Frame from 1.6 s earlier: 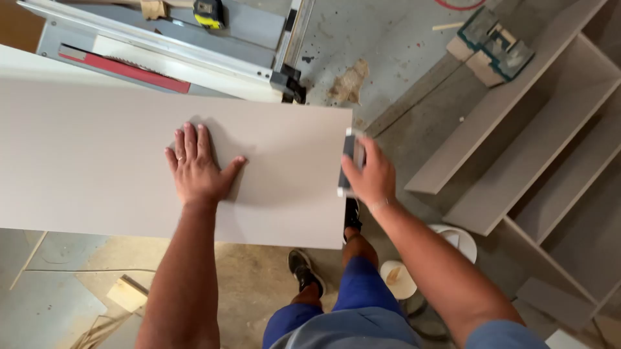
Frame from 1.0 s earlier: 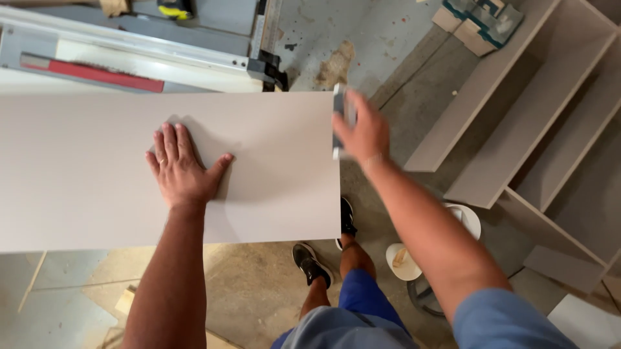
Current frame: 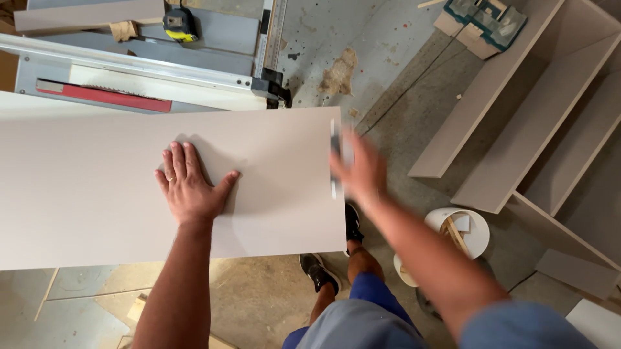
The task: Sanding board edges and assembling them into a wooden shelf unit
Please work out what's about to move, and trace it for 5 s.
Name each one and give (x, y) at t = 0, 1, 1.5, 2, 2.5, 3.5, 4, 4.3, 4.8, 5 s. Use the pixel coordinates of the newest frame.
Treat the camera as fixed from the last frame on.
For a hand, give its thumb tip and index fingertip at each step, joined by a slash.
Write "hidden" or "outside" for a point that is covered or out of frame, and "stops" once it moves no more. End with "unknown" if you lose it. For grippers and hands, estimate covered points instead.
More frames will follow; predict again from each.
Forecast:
black and white sanding block: (340, 158) (346, 219) (347, 233) (346, 183) (417, 237) (419, 228) (354, 125) (340, 146) (375, 224) (376, 197)
left hand: (238, 175)/(187, 144) (239, 173)/(188, 144) (238, 173)/(186, 144) (238, 174)/(187, 144) (360, 250)/(349, 207) (362, 97)/(346, 44) (231, 200)/(184, 173) (233, 200)/(186, 171) (234, 199)/(184, 171) (234, 201)/(193, 175)
right hand: (326, 154)/(338, 134) (337, 220)/(346, 198) (338, 233)/(348, 209) (337, 177)/(349, 156) (411, 234)/(425, 213) (412, 226)/(427, 203) (356, 137)/(354, 114) (349, 159)/(343, 140) (375, 241)/(380, 225) (374, 196)/(378, 176)

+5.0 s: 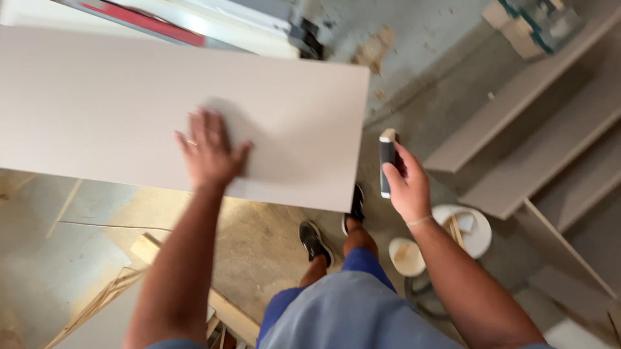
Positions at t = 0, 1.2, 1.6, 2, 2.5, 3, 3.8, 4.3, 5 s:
large beige laminated board: (175, 117) (181, 132) (134, 147) (76, 94) (70, 38) (52, 31) (36, 27) (30, 25) (54, 20)
black and white sanding block: (388, 165) (366, 178) (364, 204) (379, 204) (390, 208) (400, 212) (417, 103) (433, 105) (405, 111)
left hand: (250, 145)/(216, 111) (205, 197)/(220, 170) (150, 212)/(186, 180) (110, 130)/(151, 124) (138, 66)/(151, 63) (288, 98)/(243, 69) (288, 97)/(249, 62) (287, 101)/(247, 67) (284, 95)/(249, 61)
right hand: (386, 163)/(395, 144) (376, 170)/(368, 162) (375, 197)/(362, 188) (381, 199)/(390, 184) (365, 259)/(377, 257) (393, 215)/(398, 183) (406, 128)/(452, 55) (416, 132)/(467, 66) (390, 140)/(437, 71)

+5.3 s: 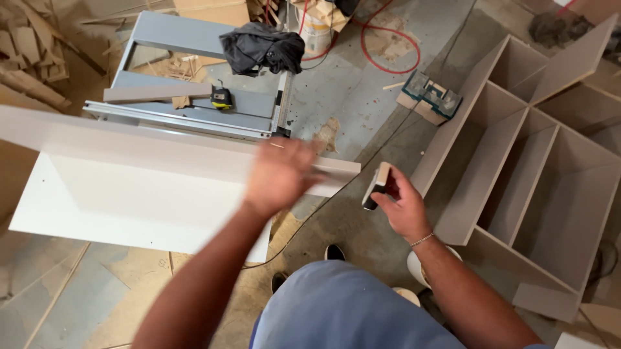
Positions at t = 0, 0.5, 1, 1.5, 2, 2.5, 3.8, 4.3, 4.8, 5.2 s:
large beige laminated board: (160, 152) (168, 161) (156, 154) (151, 155) (155, 153) (158, 153) (168, 154) (165, 157) (152, 165) (166, 177)
black and white sanding block: (377, 186) (388, 187) (372, 176) (368, 174) (370, 175) (367, 175) (399, 165) (402, 178) (407, 179) (379, 200)
left hand: (329, 180)/(318, 148) (321, 194)/(289, 173) (324, 181)/(294, 163) (326, 180)/(297, 162) (324, 180)/(295, 163) (324, 177)/(296, 163) (382, 173)/(344, 172) (360, 195)/(337, 164) (213, 162)/(179, 147) (176, 160)/(136, 134)
right hand: (373, 197)/(389, 167) (386, 201)/(402, 163) (369, 193)/(384, 152) (367, 188)/(379, 150) (369, 189)/(379, 149) (365, 190)/(374, 150) (393, 169)/(406, 133) (395, 180)/(408, 148) (406, 174)/(408, 147) (377, 204)/(365, 181)

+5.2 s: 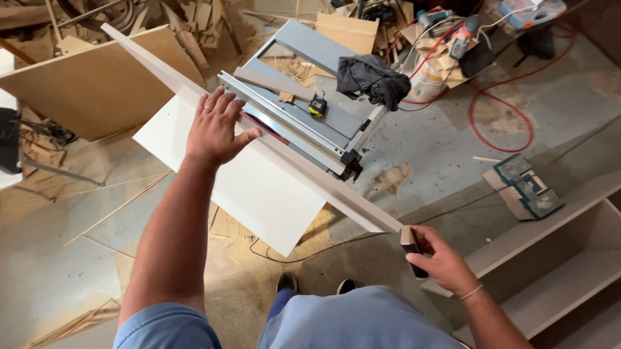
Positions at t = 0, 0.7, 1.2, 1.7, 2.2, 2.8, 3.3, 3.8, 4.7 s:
large beige laminated board: (247, 143) (234, 122) (236, 113) (238, 105) (224, 105) (245, 135) (250, 125) stops
black and white sanding block: (413, 251) (386, 162) (338, 126) (346, 127) stops
dark grey cloth: (373, 80) (373, 80) (373, 80) (365, 74) (318, 12) (267, 165) (185, 109) (318, 209) (260, 168)
left hand: (260, 134)/(243, 103) (262, 143)/(243, 108) (270, 134)/(251, 104) (272, 123)/(251, 97) (236, 103)/(227, 65) (270, 156)/(262, 147) (209, 113)/(206, 109) (313, 214)/(311, 212) (265, 168)/(266, 166)
right hand: (410, 255)/(409, 228) (376, 164)/(390, 142) (339, 137)/(338, 122) (373, 99)/(381, 73) (340, 52)/(335, 37) (309, 156)/(310, 138) (318, 157)/(334, 151) (313, 161)/(326, 156) (319, 167)/(330, 163)

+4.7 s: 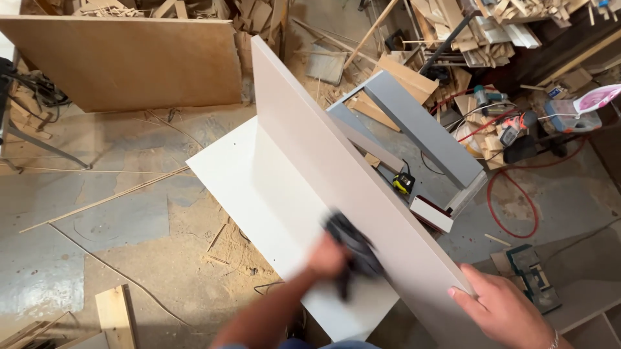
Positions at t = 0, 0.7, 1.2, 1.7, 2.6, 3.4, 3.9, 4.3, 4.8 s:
large beige laminated board: (354, 199) (349, 200) (357, 210) (354, 207) (351, 211) (353, 220) (327, 229) (331, 225) (303, 251)
dark grey cloth: (351, 250) (299, 263) (349, 209) (310, 202) (360, 288) (330, 330) (313, 343) (307, 335) (281, 345)
left hand: (350, 246)/(341, 235) (294, 286)/(299, 282) (331, 185)/(328, 175) (313, 208)/(311, 194) (337, 251)/(345, 262) (294, 288)/(320, 299) (278, 308)/(307, 316) (282, 297)/(296, 322) (264, 312)/(278, 334)
right hand: (453, 292)/(462, 288) (450, 291)/(456, 286) (446, 292)/(469, 290) (446, 285)/(459, 277) (436, 271)/(469, 279) (480, 269)/(505, 255) (482, 277)/(501, 292) (497, 272)/(504, 293) (442, 286)/(442, 302)

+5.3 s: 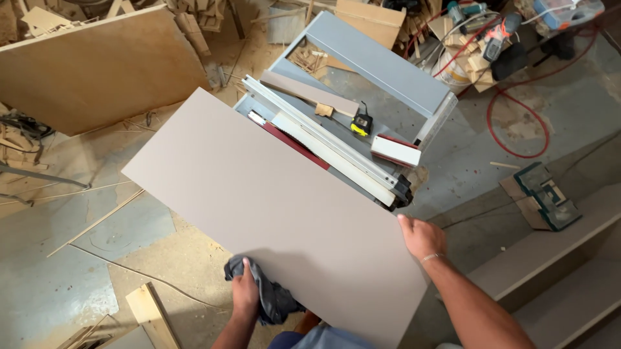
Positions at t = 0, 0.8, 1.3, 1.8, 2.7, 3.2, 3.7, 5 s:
large beige laminated board: (281, 218) (269, 201) (276, 204) stops
black and white sanding block: (396, 150) (396, 150) (396, 150) (396, 150) (402, 146) (377, 202) (370, 200) (457, 264)
dark grey cloth: (264, 294) (251, 309) (270, 249) (288, 245) (293, 241) (292, 241) (291, 241) (294, 233)
left hand: (245, 260)/(260, 280) (237, 271)/(238, 293) (296, 231)/(278, 249) (328, 245)/(313, 221) (324, 247)/(311, 221) (327, 246)/(312, 220) (327, 245)/(313, 219) (319, 237)/(317, 209)
right hand: (403, 217)/(407, 233) (437, 233)/(442, 248) (380, 211)/(374, 193) (395, 204)/(388, 201) (406, 164)/(405, 146) (386, 212)/(382, 199) (376, 208)/(372, 196) (460, 268)/(463, 245)

